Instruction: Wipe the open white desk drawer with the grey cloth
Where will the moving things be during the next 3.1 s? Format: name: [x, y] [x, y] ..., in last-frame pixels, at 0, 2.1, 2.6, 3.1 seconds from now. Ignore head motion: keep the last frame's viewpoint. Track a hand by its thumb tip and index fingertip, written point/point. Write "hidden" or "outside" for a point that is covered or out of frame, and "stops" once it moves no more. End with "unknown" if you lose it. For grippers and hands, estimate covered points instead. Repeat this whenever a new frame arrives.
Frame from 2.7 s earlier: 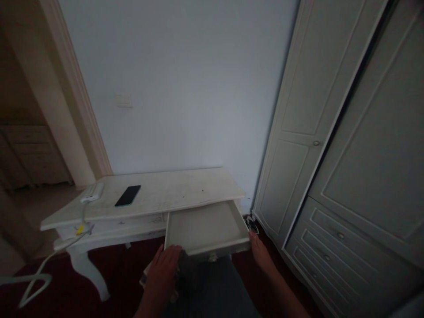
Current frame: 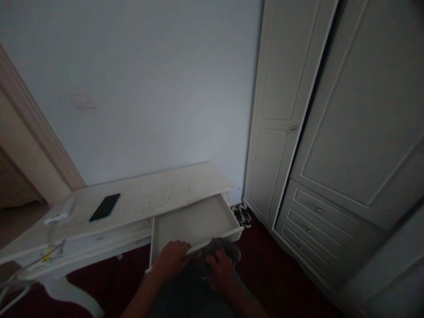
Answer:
grey patterned cloth: [219, 254] [229, 219] [227, 216] [231, 219]
white desk drawer: [192, 231] [194, 240] stops
left hand: [191, 254]/[191, 248] [196, 277]/[193, 269] stops
right hand: [211, 269]/[207, 256] [232, 229]/[232, 211] [228, 221]/[228, 205] [226, 222]/[229, 208]

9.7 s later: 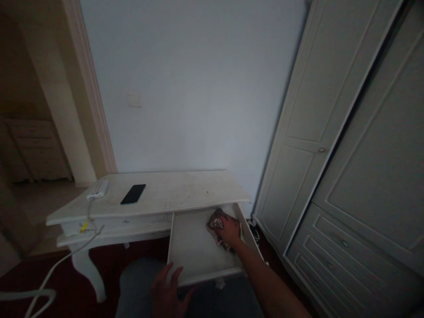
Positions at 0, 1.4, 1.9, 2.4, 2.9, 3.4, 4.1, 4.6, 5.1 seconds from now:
grey patterned cloth: [220, 227] [180, 265] [168, 224] [173, 228] [184, 278] [232, 258] [244, 240] [252, 236] [239, 246]
white desk drawer: [211, 246] [213, 233] [213, 236] [213, 238] [212, 236] [208, 238] [207, 229] stops
right hand: [218, 229]/[219, 215] [175, 277]/[169, 254] [163, 236]/[165, 218] [161, 243]/[163, 232] [184, 297]/[172, 279] [233, 287]/[228, 260] [240, 263]/[239, 244] [249, 252]/[248, 241] [247, 256]/[249, 234]

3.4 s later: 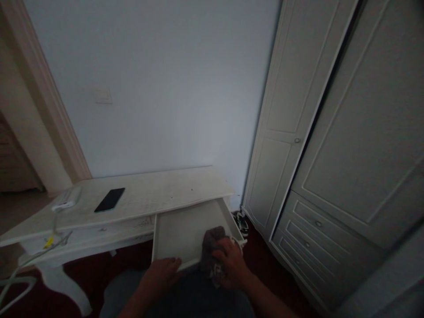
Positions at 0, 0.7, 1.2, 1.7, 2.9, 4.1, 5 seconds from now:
grey patterned cloth: [217, 252] [228, 233] [236, 228] [219, 241] [197, 263] [199, 235] [218, 231]
white desk drawer: [194, 235] [192, 227] [195, 225] [192, 227] [193, 225] stops
left hand: [182, 273]/[183, 266] [182, 254]/[181, 248] [184, 245]/[183, 242] [186, 246]/[181, 245] [204, 224]/[206, 222] [188, 230]/[186, 222] [179, 232]/[178, 235]
right hand: [217, 280]/[212, 255] [225, 255]/[223, 238] [233, 244]/[232, 233] [227, 249]/[229, 227] [224, 223]/[222, 207] [217, 222]/[214, 210] unknown

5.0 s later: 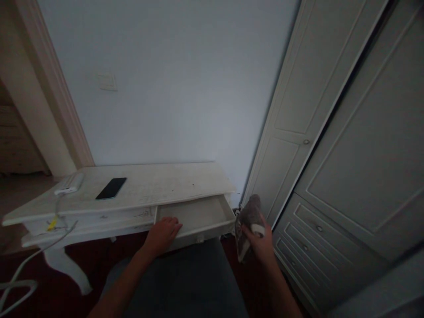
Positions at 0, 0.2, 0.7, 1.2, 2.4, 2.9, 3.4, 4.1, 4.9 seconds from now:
grey patterned cloth: [217, 227] [221, 227] [223, 233] [237, 225] [226, 233] [226, 232] [226, 231] [229, 228] [231, 228]
left hand: [178, 225]/[177, 228] [174, 231]/[176, 232] [171, 234]/[173, 235] [172, 233]/[173, 236] [178, 260]/[191, 244] unknown

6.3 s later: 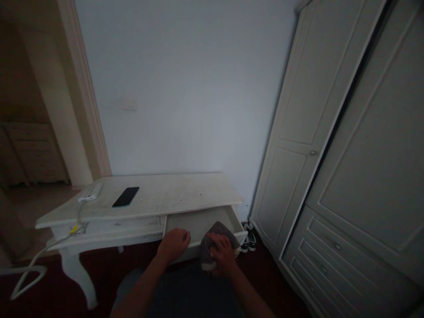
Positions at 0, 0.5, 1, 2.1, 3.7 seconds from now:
grey patterned cloth: [217, 243] [243, 236] [225, 244] [239, 242] [185, 264]
right hand: [205, 264]/[207, 251] [232, 249]/[233, 241] [210, 249]/[213, 243] [228, 244]/[230, 240] [169, 294]/[171, 287]

